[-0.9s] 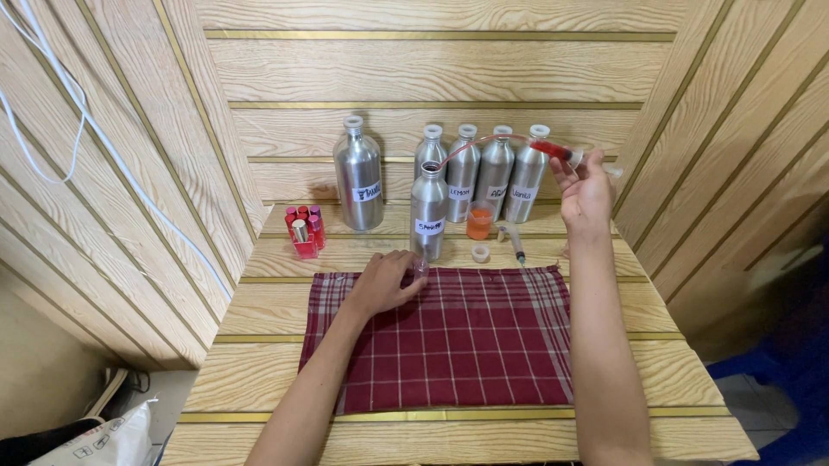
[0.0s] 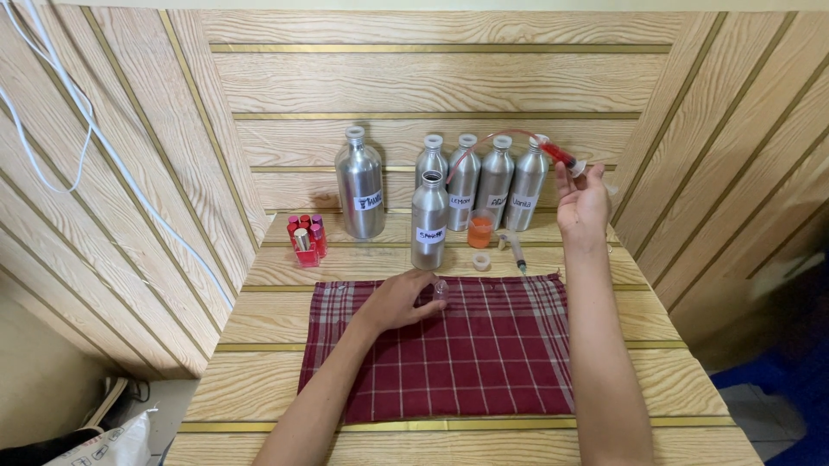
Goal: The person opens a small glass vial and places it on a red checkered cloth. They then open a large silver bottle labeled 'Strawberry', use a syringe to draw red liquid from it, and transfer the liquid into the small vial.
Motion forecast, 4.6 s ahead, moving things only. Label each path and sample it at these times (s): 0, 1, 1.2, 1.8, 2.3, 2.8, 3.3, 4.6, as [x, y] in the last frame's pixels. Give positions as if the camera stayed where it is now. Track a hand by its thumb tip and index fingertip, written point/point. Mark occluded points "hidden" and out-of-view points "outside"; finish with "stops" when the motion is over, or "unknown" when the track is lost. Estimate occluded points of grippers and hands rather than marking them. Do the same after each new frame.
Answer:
syringe with red liquid and tube: [562, 158] [526, 188] [520, 193] [514, 198] [511, 196] [507, 193] [515, 191] [525, 206]
left hand: [445, 306]/[437, 288] [442, 315]/[414, 284] [445, 314]/[408, 263] stops
right hand: [605, 163]/[585, 169] [559, 174]/[543, 183] [551, 178]/[536, 186] [541, 180]/[528, 188] [539, 177]/[527, 186] [540, 170]/[524, 179] [551, 168]/[534, 175] [592, 168]/[554, 188]

